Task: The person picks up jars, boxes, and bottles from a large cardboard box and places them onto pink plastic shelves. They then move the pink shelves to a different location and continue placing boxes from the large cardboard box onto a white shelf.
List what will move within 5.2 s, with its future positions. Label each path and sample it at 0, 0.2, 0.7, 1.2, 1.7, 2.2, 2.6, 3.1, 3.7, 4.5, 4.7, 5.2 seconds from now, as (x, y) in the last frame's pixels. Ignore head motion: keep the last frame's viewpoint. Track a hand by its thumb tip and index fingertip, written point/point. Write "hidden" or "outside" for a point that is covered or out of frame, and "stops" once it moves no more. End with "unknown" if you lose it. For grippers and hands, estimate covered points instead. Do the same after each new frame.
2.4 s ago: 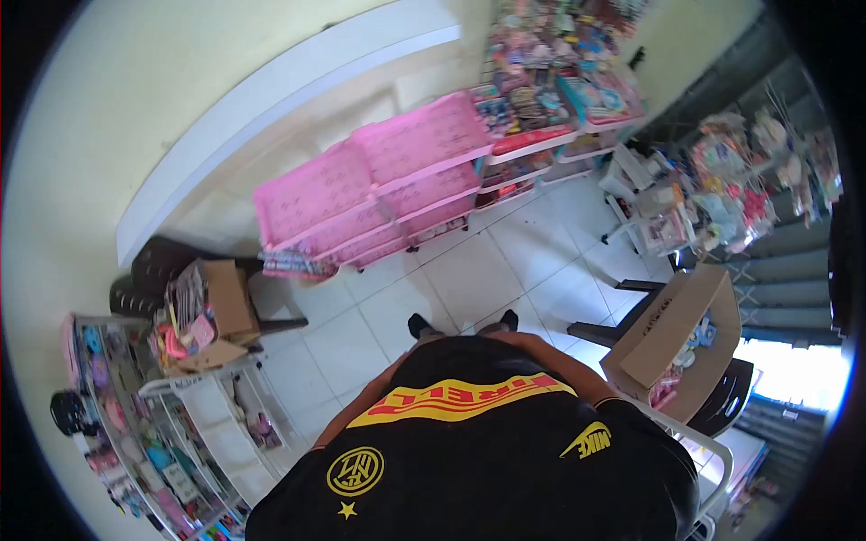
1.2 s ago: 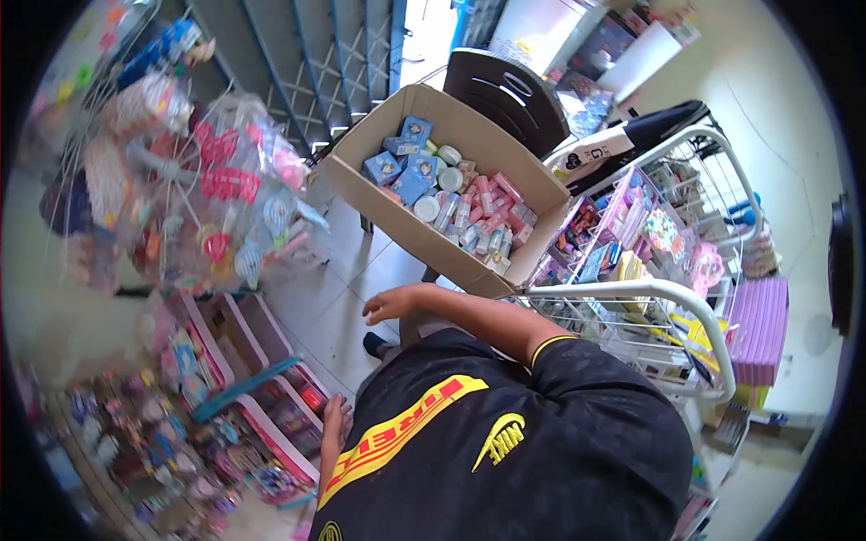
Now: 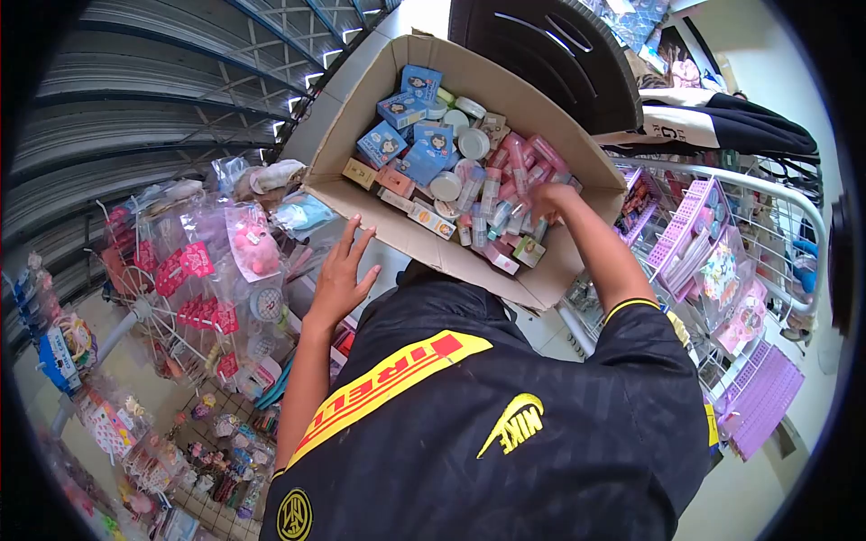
blue compact powder box: (422, 162) (422, 162) (413, 166) (432, 173) (433, 209) (426, 184) (391, 216) (371, 262) (352, 417) (452, 504) (494, 503) (549, 503)
blue compact powder box: (434, 138) (434, 138) (434, 138) (434, 138) (434, 138) (434, 138) (434, 138) (422, 130) (329, 426) (418, 530) (455, 539) (502, 537)
left hand: (375, 269)/(371, 229) (377, 269)/(371, 228) (382, 267)/(373, 227) (386, 263)/(374, 223) (387, 261)/(374, 221) (388, 252)/(371, 214) (383, 228)/(372, 218) (366, 279)/(357, 252) (347, 457)/(339, 436) (461, 525)/(450, 518) (501, 522)/(495, 516) (554, 519)/(550, 514)
right hand: (532, 229)/(541, 219) (508, 271)/(500, 254) (430, 184)/(404, 158) (441, 198)/(434, 157) (453, 224)/(433, 190) (422, 185)/(417, 174) (427, 132)/(436, 107) (435, 142)/(436, 124) (329, 432)/(300, 421) (412, 536)/(405, 532) outside/(448, 540) outside/(495, 540)

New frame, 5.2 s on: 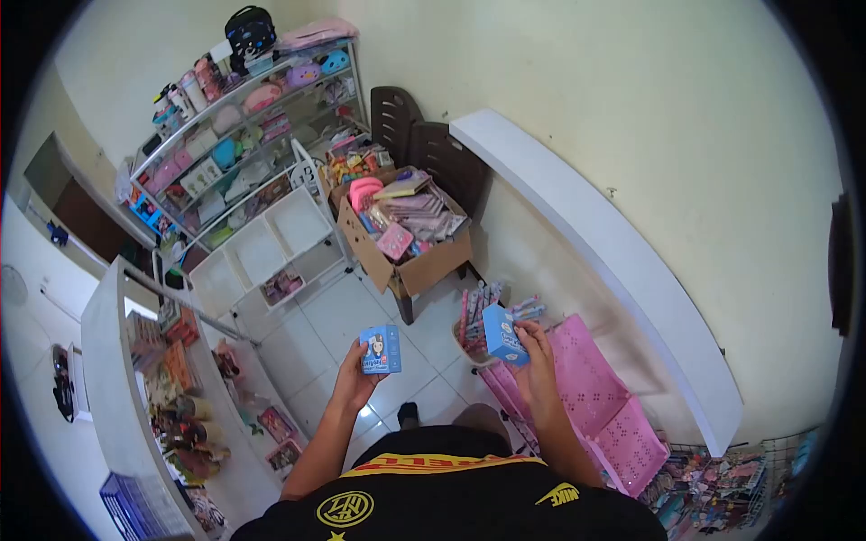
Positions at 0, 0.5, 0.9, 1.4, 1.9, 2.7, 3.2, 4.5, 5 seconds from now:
blue compact powder box: (380, 349) (450, 183) (484, 120) (488, 112) (478, 113) (479, 115) (480, 113) (489, 112) (489, 112)
blue compact powder box: (505, 334) (545, 247) (522, 185) (490, 100) (482, 92) (481, 95) (480, 92) (514, 120) (514, 120)
left hand: (368, 344)/(377, 334) (448, 201)/(443, 177) (477, 131)/(480, 106) (478, 123)/(485, 103) (474, 117)/(481, 103) (472, 117)/(479, 105) (472, 116)/(479, 102) (488, 457)/(499, 459) (500, 478)/(499, 468)
right hand: (524, 334)/(521, 322) (554, 271)/(560, 254) (520, 216)/(538, 195) (488, 127)/(506, 111) (481, 116)/(497, 101) (484, 122)/(504, 102) (483, 121)/(502, 101) (353, 455)/(354, 457) (380, 472)/(379, 469)

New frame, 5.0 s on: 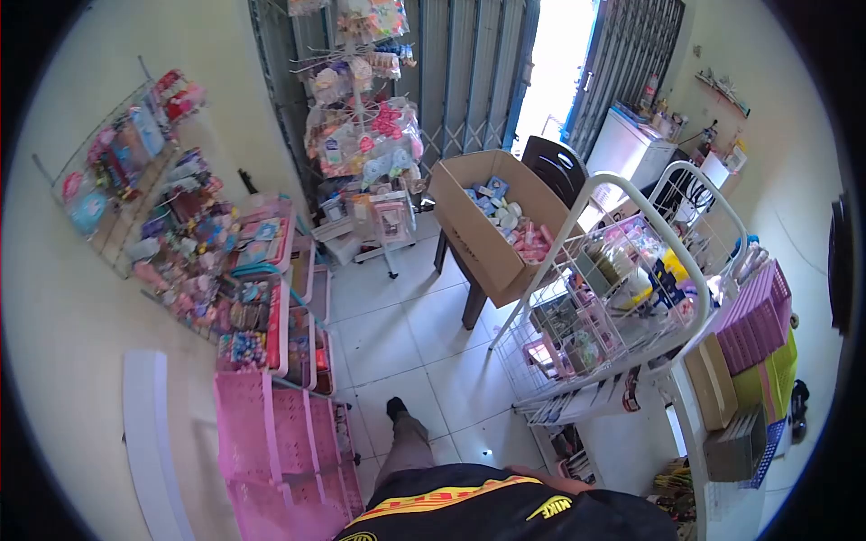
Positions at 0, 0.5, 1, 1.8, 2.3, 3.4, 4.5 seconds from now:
blue compact powder box: hidden (484, 191) (484, 191) (420, 252) (397, 277) (369, 530) outside
blue compact powder box: hidden hidden hidden (487, 152) (470, 189) (169, 464) hidden
left hand: (381, 464)/(378, 465) (352, 384)/(351, 395) (360, 329)/(357, 339) (432, 178)/(433, 189) (406, 214)/(407, 223) outside unknown
right hand: (495, 475)/(495, 474) (434, 283)/(433, 280) (478, 184)/(484, 187) (461, 163)/(452, 166) (467, 193)/(480, 191) (204, 442)/(158, 427) unknown

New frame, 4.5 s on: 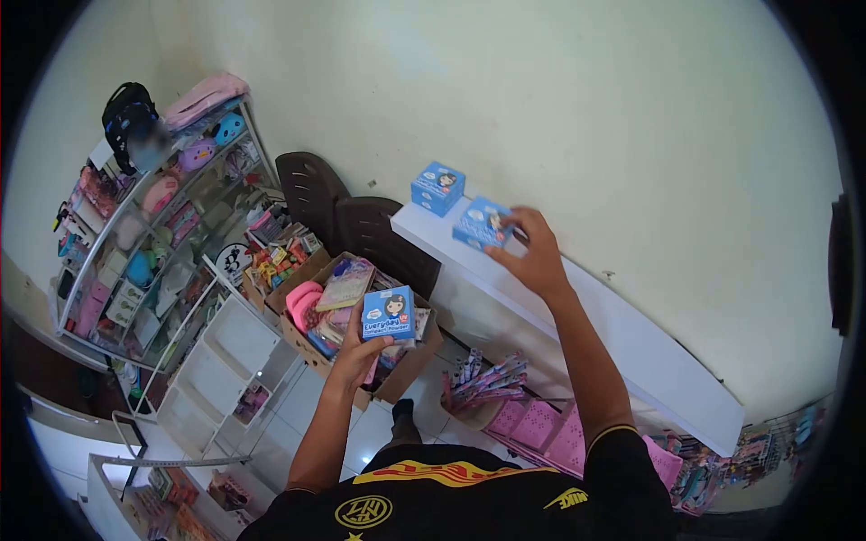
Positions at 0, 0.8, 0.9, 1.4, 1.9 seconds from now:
blue compact powder box: (388, 314) (417, 255) (427, 247) (453, 176) (464, 178)
blue compact powder box: (483, 226) (432, 172) (428, 169) (410, 175) (410, 175)
left hand: (391, 341)/(372, 299) (383, 262)/(377, 219) (389, 251)/(385, 209) (428, 207)/(403, 161) (449, 203)/(421, 163)
right hand: (492, 251)/(505, 224) (439, 195)/(446, 174) (434, 199)/(441, 173) (422, 188)/(431, 158) (437, 193)/(440, 160)

